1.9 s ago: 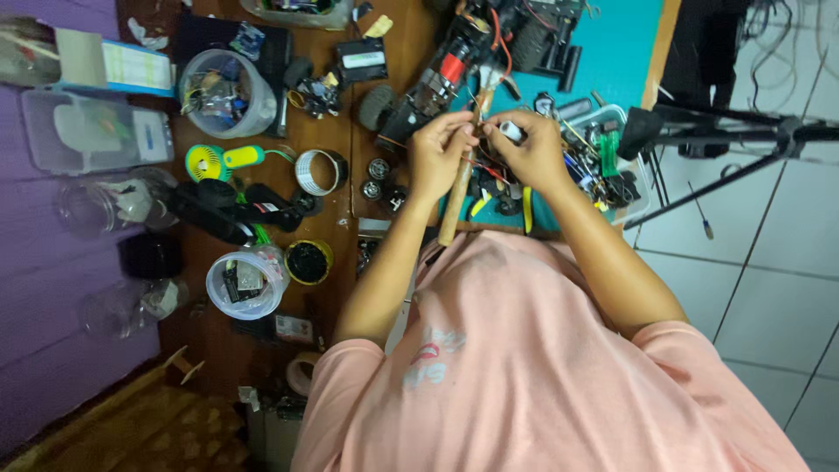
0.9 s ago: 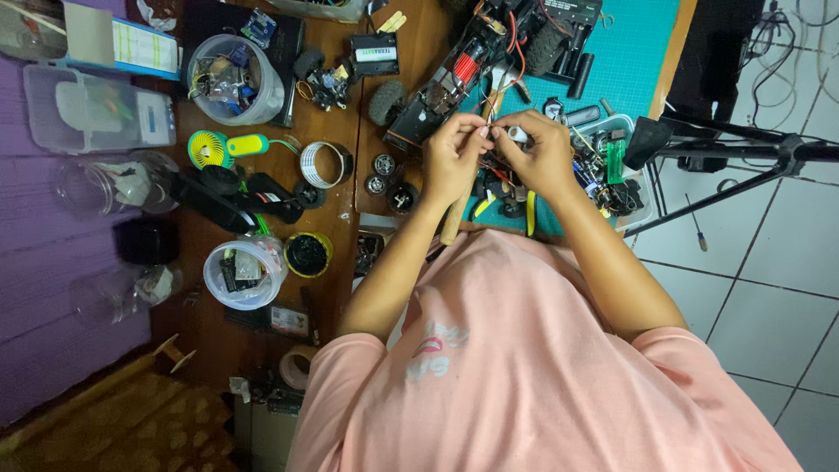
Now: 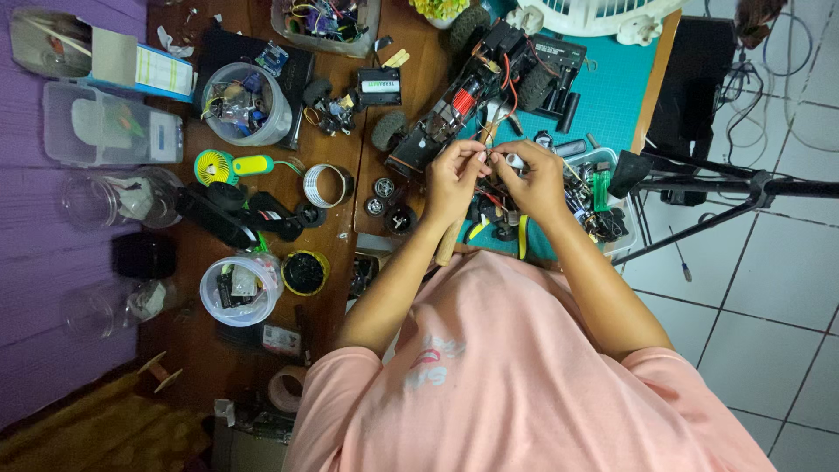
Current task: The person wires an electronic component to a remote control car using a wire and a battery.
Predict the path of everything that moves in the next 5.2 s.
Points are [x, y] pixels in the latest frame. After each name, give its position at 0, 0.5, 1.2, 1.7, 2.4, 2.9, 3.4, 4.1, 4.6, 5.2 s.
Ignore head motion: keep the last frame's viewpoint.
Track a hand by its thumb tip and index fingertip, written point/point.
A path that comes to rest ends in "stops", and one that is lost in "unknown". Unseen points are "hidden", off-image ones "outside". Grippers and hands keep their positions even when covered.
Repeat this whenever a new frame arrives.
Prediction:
thin red and black wire: [488, 152] [486, 152] [491, 135] [488, 141] [483, 143] [485, 150] stops
left hand: [481, 155]/[483, 149] [481, 155]/[483, 152] [487, 139]/[487, 137] [483, 139]/[478, 135] [473, 139]/[468, 134] [478, 156]/[476, 151] [472, 152]/[473, 155] [476, 152]/[475, 157] [479, 159]/[476, 152] [476, 149]/[477, 155]

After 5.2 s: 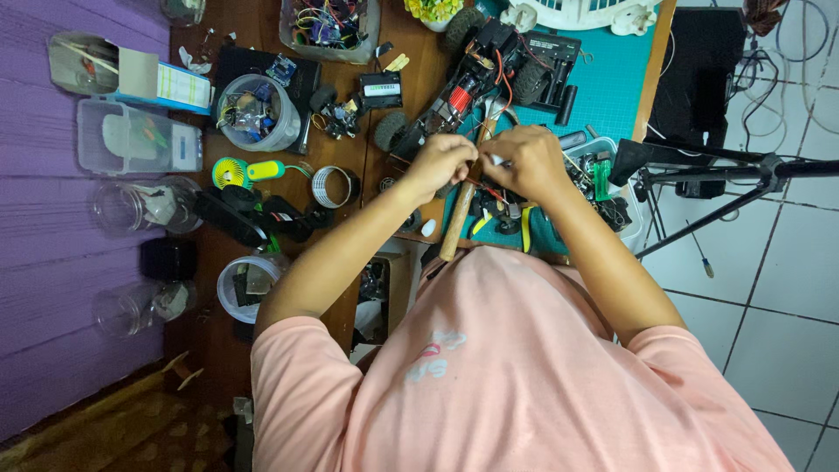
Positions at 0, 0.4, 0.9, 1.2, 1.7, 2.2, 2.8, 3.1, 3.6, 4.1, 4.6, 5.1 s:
small white cylindrical component: [498, 160] [514, 136] [515, 141] [519, 127] [515, 137] [514, 139] [518, 151] [518, 150] [510, 134] [506, 126] stops
thin red and black wire: [477, 157] [493, 137] [489, 130] [490, 126] [492, 126] [493, 127] [459, 159] [456, 154] [469, 143] [482, 119] [484, 129] [490, 133]
left hand: [474, 153]/[476, 159] [494, 158]/[488, 137] [484, 141]/[481, 127] [481, 137]/[476, 125] [487, 146]/[488, 132] [486, 147]/[488, 132] [444, 124]/[443, 112] [443, 152]/[447, 139] [468, 144]/[467, 139] [470, 127]/[472, 127] [479, 134]/[476, 131] [486, 135]/[482, 124]
right hand: [486, 161]/[484, 152] [499, 132]/[495, 138] [524, 125]/[498, 123] [512, 135]/[513, 105] [509, 143]/[519, 124] [506, 143]/[512, 128] [517, 142]/[523, 126] [521, 138]/[526, 128] [520, 119]/[524, 117] stops

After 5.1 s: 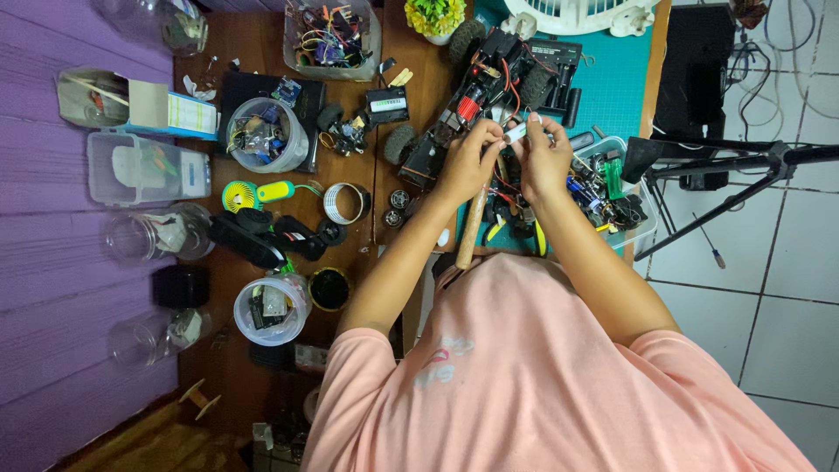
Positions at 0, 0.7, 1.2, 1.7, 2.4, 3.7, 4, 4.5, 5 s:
black pistol-grip RC transmitter: [260, 240] [260, 240] [260, 240] [260, 240] [256, 238] [262, 241] [280, 239] [319, 226] [337, 220]
thin red and black wire: [505, 139] [501, 140] [485, 142] [478, 146] [475, 142] [482, 143] stops
left hand: [503, 142]/[498, 132] [497, 145]/[496, 133] [360, 188]/[341, 184] [298, 275]/[281, 273] [277, 228]/[272, 233] [297, 230]/[291, 224] [318, 232]/[312, 224] [356, 226]/[359, 220] [370, 221]/[377, 220]
right hand: [535, 117]/[537, 119] [505, 139]/[526, 119] [512, 143]/[526, 125] [512, 141]/[522, 127] [517, 142]/[520, 134] [525, 141]/[531, 130] stops

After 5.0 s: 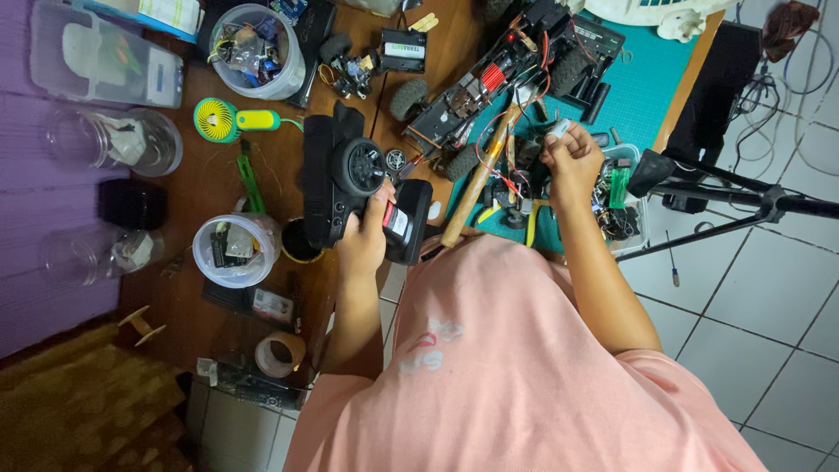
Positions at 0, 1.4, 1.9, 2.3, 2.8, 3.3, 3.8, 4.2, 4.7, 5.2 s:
small white cylindrical component: [560, 128] [564, 122] [563, 123] [563, 122] [565, 123] [564, 126] [574, 122] [594, 116] stops
black pistol-grip RC transmitter: [355, 184] [371, 183] [372, 184] [374, 184] [376, 183] [379, 183] [385, 184] [386, 184] [388, 184] [394, 184]
thin red and black wire: [505, 126] [504, 126] [503, 127] [503, 127] [504, 127] [503, 129] [509, 126] [547, 113] stops
left hand: [380, 188]/[387, 188] [393, 191]/[399, 190] [395, 191]/[401, 189] [396, 191]/[402, 190] [396, 192]/[401, 189] [401, 193]/[407, 192] [407, 193]/[413, 192] [409, 194]/[415, 194] [410, 194]/[416, 193] [416, 195]/[422, 193]
right hand: [552, 136]/[559, 124] [556, 128]/[558, 120] [557, 129]/[558, 119] [557, 128]/[557, 122] [559, 127]/[560, 119] [559, 132]/[560, 122] [568, 129]/[566, 124] [589, 121]/[587, 119] stops

